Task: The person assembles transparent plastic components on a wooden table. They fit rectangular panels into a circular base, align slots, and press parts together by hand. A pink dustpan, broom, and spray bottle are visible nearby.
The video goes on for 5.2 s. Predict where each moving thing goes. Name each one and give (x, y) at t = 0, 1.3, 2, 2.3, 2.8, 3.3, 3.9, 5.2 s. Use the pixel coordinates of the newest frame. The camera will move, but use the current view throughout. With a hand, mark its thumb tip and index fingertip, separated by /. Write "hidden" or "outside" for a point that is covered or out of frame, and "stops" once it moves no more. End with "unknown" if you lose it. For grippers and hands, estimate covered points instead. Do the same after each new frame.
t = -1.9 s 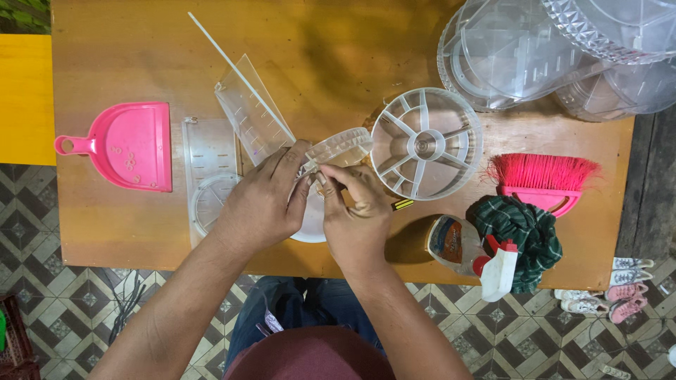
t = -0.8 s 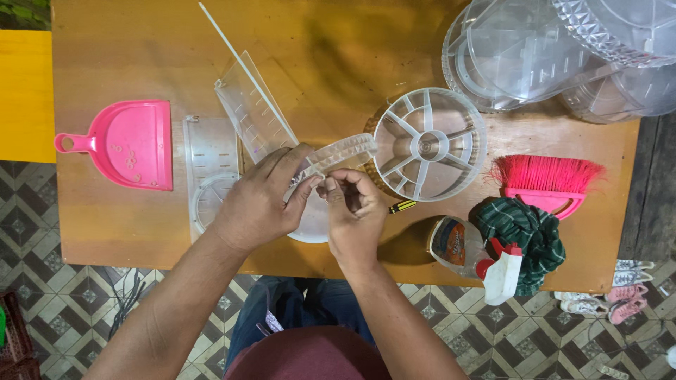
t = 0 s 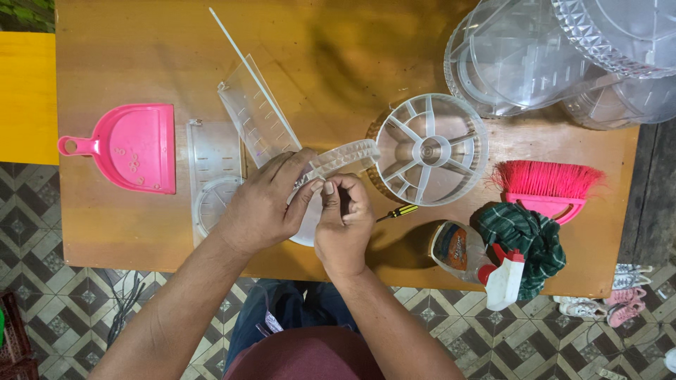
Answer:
clear round base with attached divider panels: (330, 163) (327, 160) (330, 163) (319, 164) (300, 175) (295, 178) (298, 170) (279, 178)
clear slotted rectangular panel: (217, 172) (217, 172) (217, 172) (217, 172) (217, 172) (217, 172) (217, 172) (171, 187)
left hand: (313, 185)/(309, 152) (307, 183)/(304, 149) (289, 175)/(292, 139) (276, 174)/(277, 155) (229, 177)/(239, 166) (238, 167)/(246, 156) (223, 165)/(247, 161) (178, 209)/(174, 202)
right hand: (326, 184)/(325, 183) (325, 184)/(324, 183) (342, 172)/(368, 144) (337, 173)/(348, 146) (325, 180)/(334, 148) (289, 194)/(289, 160) (296, 187)/(302, 133) (204, 212)/(215, 178)

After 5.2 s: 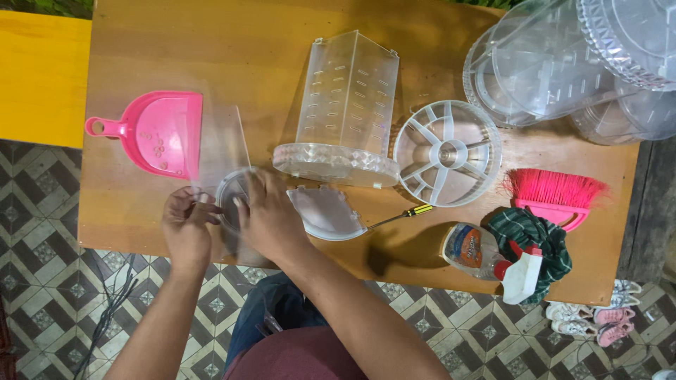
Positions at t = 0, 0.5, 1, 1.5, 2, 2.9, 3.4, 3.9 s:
clear round base with attached divider panels: (336, 160) (336, 160) (336, 160) (336, 160) (363, 148) (361, 166) (354, 150) (371, 149)
clear slotted rectangular panel: (224, 169) (170, 91) (181, 129) (336, 149) (444, 68) (430, 17) (443, 10) outside
left hand: (205, 199)/(201, 192) (195, 164)/(211, 163) (220, 172)/(234, 175) (313, 168)/(302, 158) (327, 159)/(331, 122) (334, 183)/(344, 157) (329, 170)/(335, 131) (242, 125)/(272, 104)
right hand: (236, 201)/(249, 169) (263, 88)/(256, 90) (344, 60)/(322, 55) (383, 2)/(399, 4) outside/(446, 6) (370, 74)/(383, 80) (383, 50)/(396, 50) (362, 31)/(361, 31)

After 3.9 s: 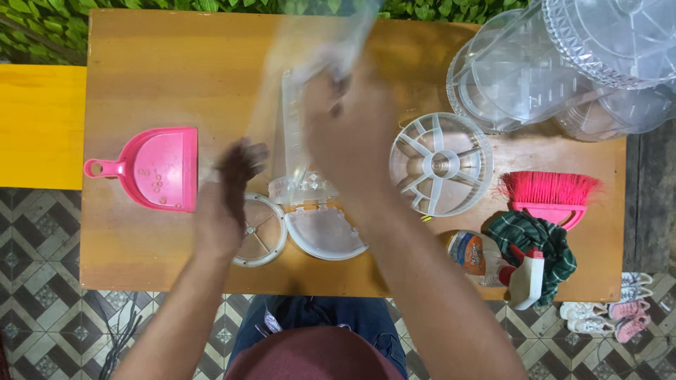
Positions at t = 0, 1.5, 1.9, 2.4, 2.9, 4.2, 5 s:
clear round base with attached divider panels: (301, 187) (301, 187) (301, 187) (301, 187) (301, 187) (325, 181) (322, 182)
clear slotted rectangular panel: (306, 74) (129, 228) (179, 176) (304, 117) (376, 68) (333, 81) (332, 84)
left hand: (219, 172)/(249, 145) (118, 248)/(125, 243) (165, 202)/(172, 198) (275, 131)/(285, 131) (300, 159)/(308, 144) (301, 184)/(303, 181) (301, 182)/(303, 180)
right hand: (322, 78)/(322, 76) (169, 203)/(173, 197) (252, 189)/(254, 184) (376, 132)/(359, 151) (379, 96)/(383, 113) (329, 120)/(342, 123) (324, 130)/(339, 132)

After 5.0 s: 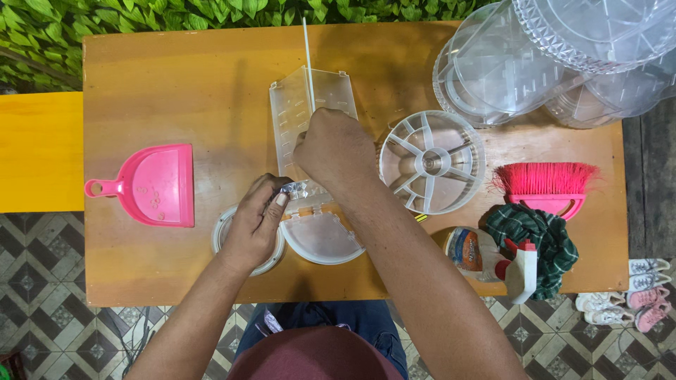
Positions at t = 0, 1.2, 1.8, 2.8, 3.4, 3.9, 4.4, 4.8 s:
clear round base with attached divider panels: (306, 193) (318, 199) (320, 203) (335, 191) (340, 190) stops
clear slotted rectangular panel: (311, 95) (316, 95) (319, 96) (310, 105) stops
left hand: (285, 195)/(289, 192) (311, 206)/(311, 173) (309, 206)/(314, 180) (315, 209)/(332, 176) (316, 207)/(329, 176) (316, 209)/(330, 176) (317, 210)/(331, 176) (325, 206)/(329, 177)
right hand: (306, 141)/(322, 142) (311, 145)/(322, 139) (312, 148)/(319, 144) (361, 200)/(366, 168) (364, 211)/(369, 200) (335, 212)/(344, 200) (331, 206)/(338, 202) (333, 205)/(338, 202)

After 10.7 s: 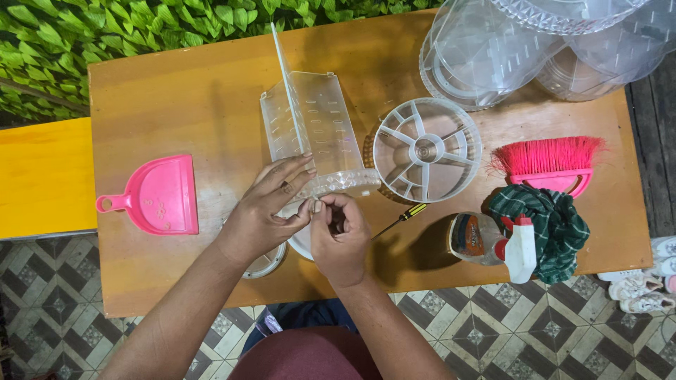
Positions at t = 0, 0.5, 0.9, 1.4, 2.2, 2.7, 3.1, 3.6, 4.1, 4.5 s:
clear round base with attached divider panels: (333, 182) (333, 180) (333, 180) (331, 179) (322, 185) (324, 190) (323, 190) (316, 165) (310, 157) (311, 154)
clear slotted rectangular panel: (293, 100) (294, 101) (295, 101) (292, 101) (291, 102) (306, 108) (303, 92) (306, 108) (298, 133) (315, 149)
left hand: (310, 204)/(313, 173) (311, 202)/(315, 171) (309, 200)/(313, 169) (304, 200)/(310, 168) (307, 199)/(314, 165) (254, 183)/(264, 188) (266, 185)/(282, 187) (264, 167)/(269, 156) (266, 167)/(271, 167) (268, 167)/(269, 166)
right hand: (317, 207)/(322, 200) (316, 204)/(322, 200) (313, 204)/(321, 200) (314, 205)/(321, 202) (362, 152)/(371, 177) (381, 159)/(375, 179) (380, 159)/(376, 167) (364, 142)/(358, 139) (357, 156)/(360, 147) (357, 157)/(358, 155)

